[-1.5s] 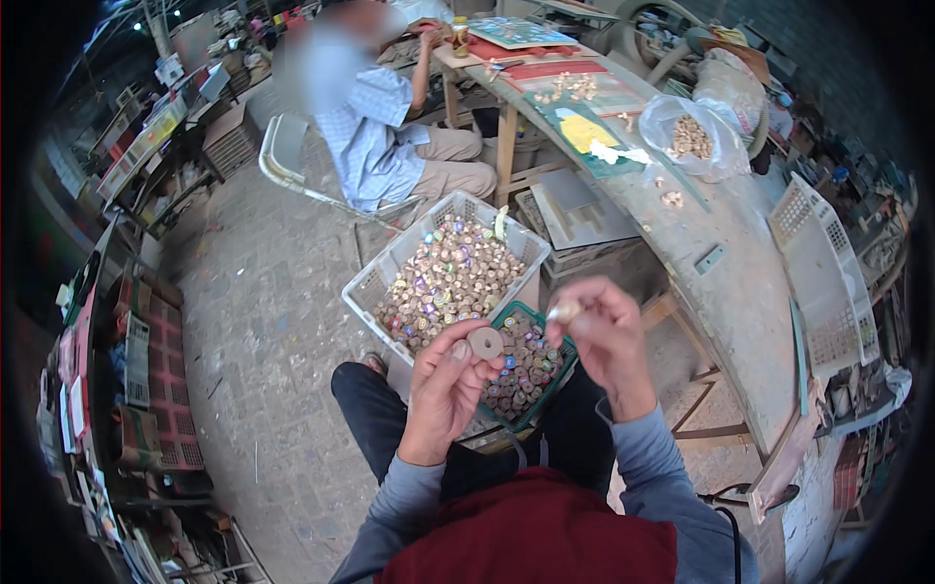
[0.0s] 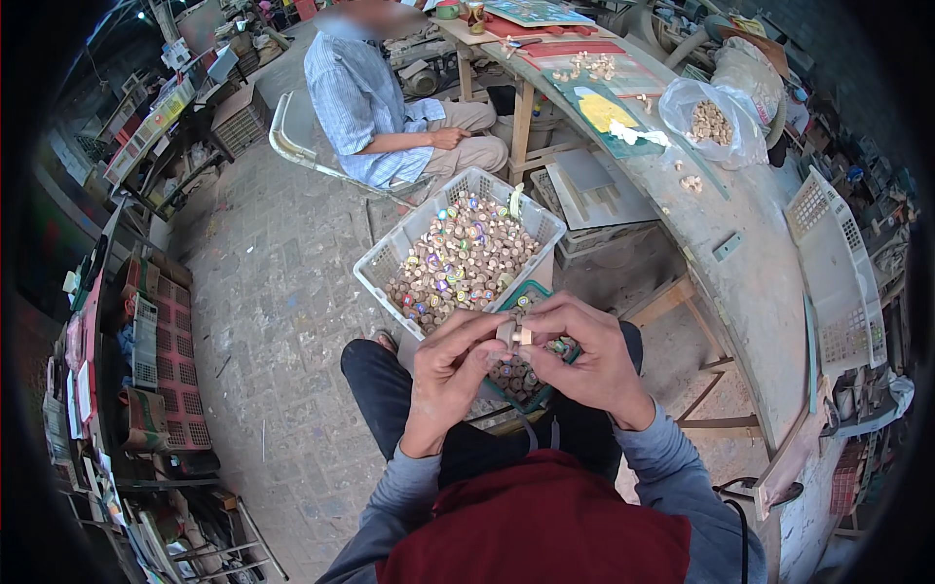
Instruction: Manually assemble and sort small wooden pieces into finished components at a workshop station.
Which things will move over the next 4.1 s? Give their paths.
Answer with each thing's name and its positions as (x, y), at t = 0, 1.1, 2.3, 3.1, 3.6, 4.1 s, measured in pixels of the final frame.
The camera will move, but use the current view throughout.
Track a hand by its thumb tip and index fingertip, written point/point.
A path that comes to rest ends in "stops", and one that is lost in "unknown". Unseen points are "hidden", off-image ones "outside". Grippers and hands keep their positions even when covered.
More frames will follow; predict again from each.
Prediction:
brown wooden disc with hole: (507, 333) (518, 349) hidden hidden hidden hidden
small pale wooden peg: hidden hidden hidden (682, 173) (640, 141) (633, 141)
left hand: (501, 345)/(508, 315) (508, 357)/(505, 340) (495, 366)/(494, 363) (509, 375)/(501, 366) (507, 377)/(514, 372) (508, 389)/(515, 385)
right hand: (530, 351)/(529, 327) (518, 353)/(520, 318) (692, 186)/(693, 177) (689, 179)/(689, 168) (639, 143)/(641, 137) (633, 144)/(638, 140)

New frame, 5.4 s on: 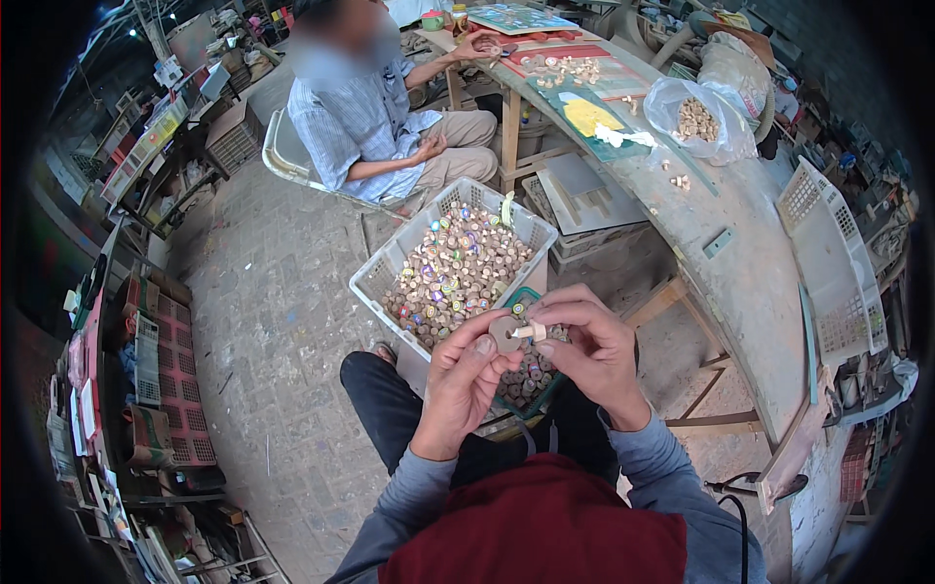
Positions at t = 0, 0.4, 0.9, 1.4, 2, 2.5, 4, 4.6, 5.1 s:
brown wooden disc with hole: (505, 334) (504, 336) (502, 345) (499, 350) (503, 350) (509, 368) hidden hidden hidden
small pale wooden peg: (532, 331) (522, 335) (522, 342) (519, 346) (513, 336) (523, 350) hidden hidden hidden
small pale wooden peg: hidden hidden hidden hidden hidden hidden (677, 178) (681, 181) (643, 138)
left hand: (481, 339)/(501, 309) (481, 343)/(499, 312) (497, 360)/(498, 323) (500, 369)/(495, 333) (509, 366)/(489, 337) (519, 374)/(500, 353) (504, 372)/(506, 362) (517, 374)/(516, 364) (508, 381)/(501, 374)
right hand: (544, 345)/(538, 319) (535, 349)/(527, 322) (533, 353)/(525, 328) (525, 360)/(520, 333) (514, 362)/(515, 315) (516, 362)/(521, 324) (684, 180)/(688, 179) (695, 178)/(698, 174) (643, 144)/(647, 135)

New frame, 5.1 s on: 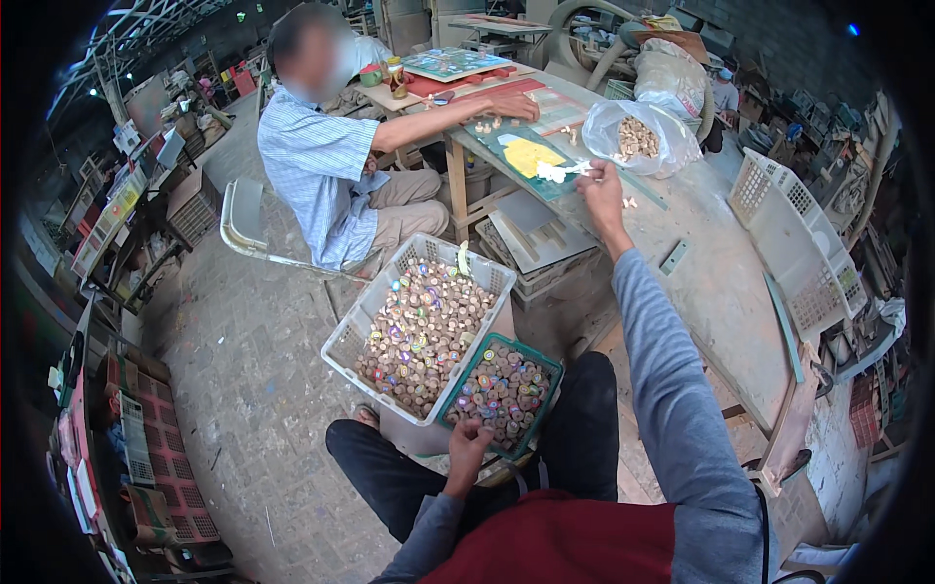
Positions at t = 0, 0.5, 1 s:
small pale wooden peg: (581, 169) (562, 177) (558, 175)
right hand: (583, 176)/(586, 165) (564, 178)/(567, 170) (566, 175)/(567, 170)

